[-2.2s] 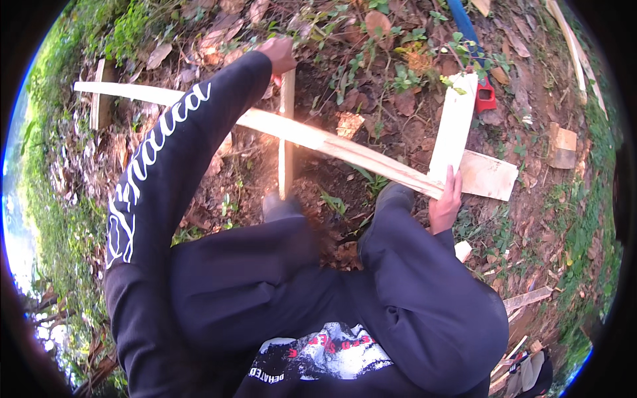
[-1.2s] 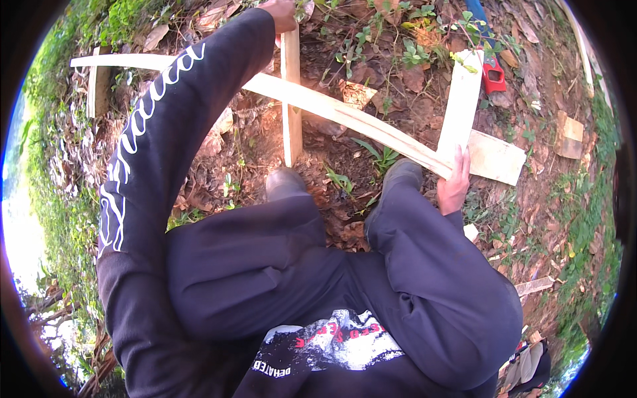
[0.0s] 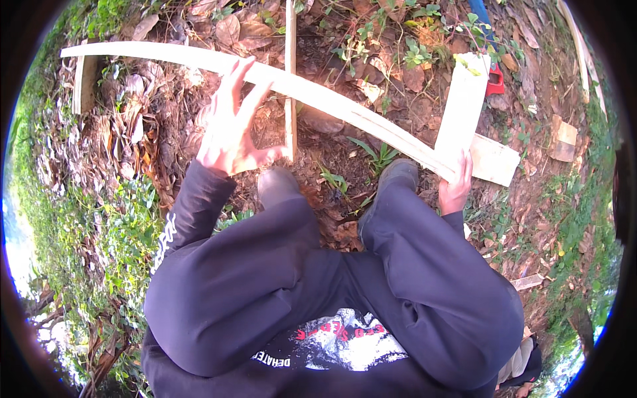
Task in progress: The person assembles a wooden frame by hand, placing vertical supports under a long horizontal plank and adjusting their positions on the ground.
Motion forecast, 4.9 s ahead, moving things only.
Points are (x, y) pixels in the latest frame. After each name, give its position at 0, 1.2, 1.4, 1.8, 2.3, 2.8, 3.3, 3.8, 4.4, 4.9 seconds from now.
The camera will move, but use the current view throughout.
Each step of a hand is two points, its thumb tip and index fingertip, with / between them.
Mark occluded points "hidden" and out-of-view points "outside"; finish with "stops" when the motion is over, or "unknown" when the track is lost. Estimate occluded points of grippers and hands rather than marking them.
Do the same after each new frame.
long narrow wooden plank: (281, 82) (286, 83) (284, 83) (282, 82) (277, 79) (272, 78) (264, 73) (273, 80) stops
left hand: (288, 146)/(274, 75) (293, 165)/(318, 106) (291, 163)/(318, 104) (306, 153)/(272, 121) (294, 154)/(284, 120) (295, 158)/(289, 151) (307, 146)/(278, 117) (305, 147)/(271, 111) (256, 131)/(244, 107) (255, 133)/(251, 115)
right hand: (450, 171)/(462, 147) (451, 170)/(462, 145) (451, 170)/(462, 144) (451, 169)/(463, 145) (450, 169)/(464, 144) (452, 169)/(465, 145) (451, 167)/(472, 148) (443, 176)/(479, 151) (477, 182)/(494, 170) (478, 166)/(475, 167)

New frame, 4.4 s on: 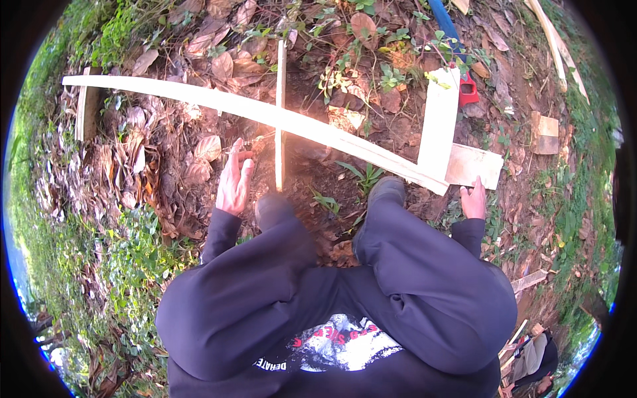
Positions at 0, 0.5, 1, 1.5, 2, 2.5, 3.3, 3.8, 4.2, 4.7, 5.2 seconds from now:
long narrow wooden plank: (272, 115) (272, 115) (272, 115) (272, 115) (272, 115) (272, 115) (272, 115) (272, 115) (214, 91) (214, 94) (219, 95)
short wide wooden board: (473, 166) (472, 166) (487, 172) (571, 152) (138, 135) (142, 165) (162, 153) (152, 143) (156, 139) stops
left hand: (251, 161)/(239, 139) (251, 163)/(246, 147) (260, 166)/(252, 150) (246, 150)/(225, 113) (207, 271)/(170, 144) (144, 216)/(170, 174) (144, 211)/(154, 187) (151, 195)/(149, 190) (160, 192)/(159, 187) (158, 184)/(150, 185) (160, 182)/(150, 180)
right hand: (463, 190)/(480, 175) (464, 176)/(461, 177) (493, 179)/(489, 172) (600, 161)/(588, 132) (101, 123)/(128, 98) (233, 187)/(230, 168) (385, 137)/(376, 120) (365, 160)/(359, 115) (340, 142)/(343, 111) (338, 141)/(344, 118) (332, 139)/(337, 119)

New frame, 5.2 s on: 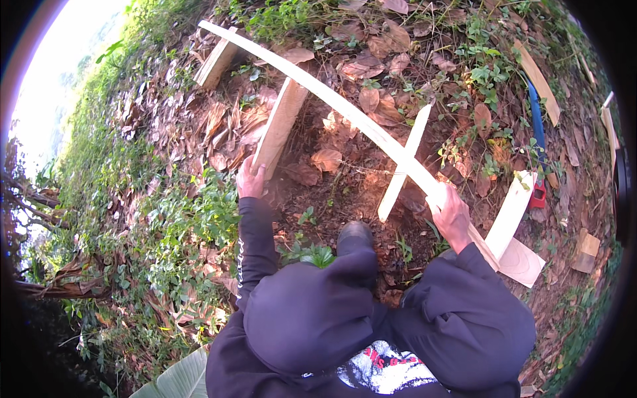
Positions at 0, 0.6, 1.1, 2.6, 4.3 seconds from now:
long narrow wooden plank: (363, 122) (366, 126) (374, 130) (392, 138) (401, 142)
short wooden board: (406, 162) (406, 162) (405, 161) (414, 168) (422, 169)
short wide wooden board: (279, 127) (312, 143) stops
left hand: (263, 164)/(253, 157) (319, 166)/(291, 154) (387, 210)/(387, 184) (398, 216)/(400, 197) (401, 218)/(401, 193)
right hand: (432, 199)/(442, 185) (432, 198)/(442, 185) (441, 217)/(459, 180) (480, 252)/(494, 249) (486, 256)/(507, 236)

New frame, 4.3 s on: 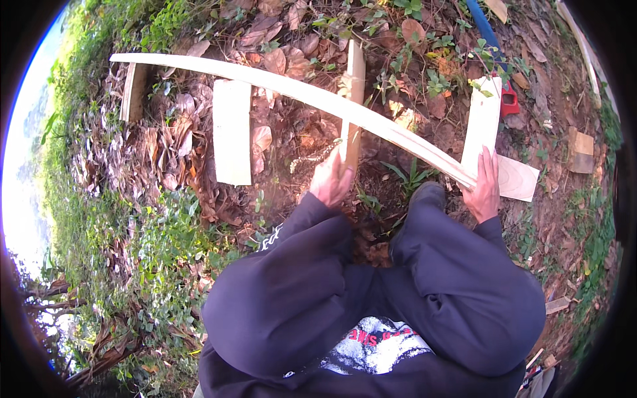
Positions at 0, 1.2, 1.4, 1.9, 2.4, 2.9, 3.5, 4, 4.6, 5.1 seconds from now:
long narrow wooden plank: (306, 95) (295, 87) (298, 86) (300, 87) (293, 85) (290, 98) (294, 99) (298, 88) (301, 87) (305, 94)
short wooden board: (352, 109) (354, 149) (372, 124) (389, 110) (393, 108) (394, 119) (393, 113) (377, 94) (381, 107) (381, 107)
left hand: (351, 171)/(340, 143) (318, 203)/(318, 183) (342, 183)/(340, 164) (388, 174)/(378, 139) (382, 165)/(380, 137) (401, 195)/(376, 144) (394, 157)/(384, 121) (376, 140)/(376, 118) (349, 124)/(344, 100) (345, 116)/(341, 104)

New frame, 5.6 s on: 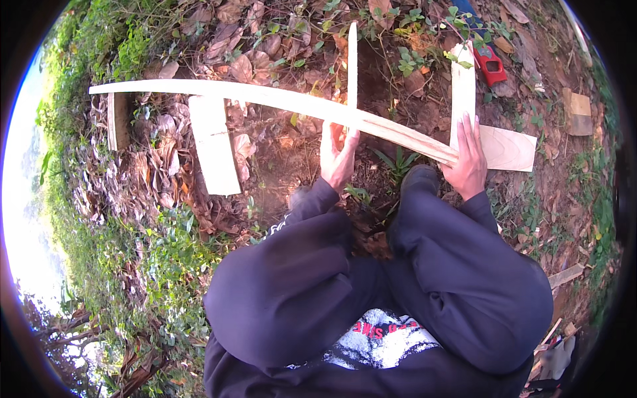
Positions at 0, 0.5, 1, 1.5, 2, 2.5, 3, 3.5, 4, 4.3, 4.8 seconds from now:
long narrow wooden plank: (279, 99) (307, 104) (307, 105) (308, 106) (309, 106) (310, 107) (307, 107) (293, 108) (295, 102) (290, 101) (291, 96)
left hand: (357, 132)/(341, 111) (347, 120)/(332, 101) (344, 119)/(338, 104) (345, 121)/(328, 99) (344, 120)/(338, 104) (351, 132)/(338, 113) (317, 134)/(312, 126) (283, 150)/(281, 147) (366, 167)/(348, 127) (352, 155)/(342, 133) (354, 150)/(343, 125)
right hand: (447, 157)/(462, 119) (484, 126)/(491, 99) (475, 124)/(481, 125) (476, 123)/(483, 125) (482, 165)/(486, 147) (468, 173)/(478, 148) (472, 171)/(473, 155) (469, 174)/(468, 157) (478, 174)/(476, 154) (483, 165)/(479, 137) (482, 166)/(479, 136)

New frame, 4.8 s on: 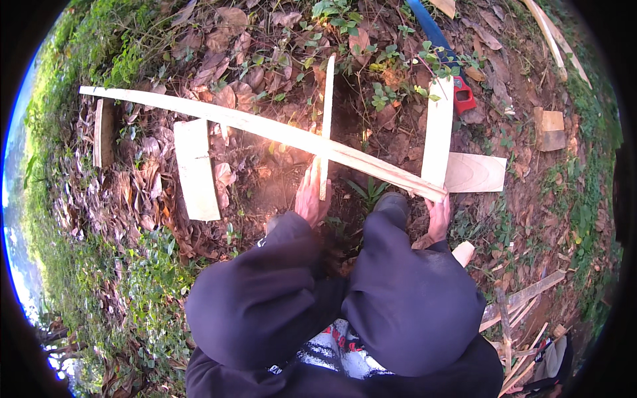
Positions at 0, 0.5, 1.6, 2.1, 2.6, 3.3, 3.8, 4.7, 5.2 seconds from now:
long narrow wooden plank: (273, 130) (277, 129) (227, 141) (218, 145) (210, 151) (215, 139) (215, 136) (223, 139) (221, 134)
short wide wooden board: (196, 170) (196, 170) (202, 155) (200, 161) (195, 162) (194, 149) (195, 137) (200, 130) (210, 119)
left hand: (329, 181)/(319, 158) (332, 193)/(318, 161) (201, 186)/(188, 188) (202, 189)/(189, 193) (174, 165)/(169, 169) (188, 152)/(166, 150) (200, 150)/(175, 150) (203, 157)/(198, 156) (211, 147)/(204, 145)
right hand: (448, 193)/(446, 166) (441, 197)/(441, 182) (326, 294)/(339, 249) (320, 305)/(324, 268) (321, 308)/(321, 279) (328, 308)/(328, 288) (336, 315)/(337, 304) (324, 301)/(325, 283) (319, 297)/(321, 277)

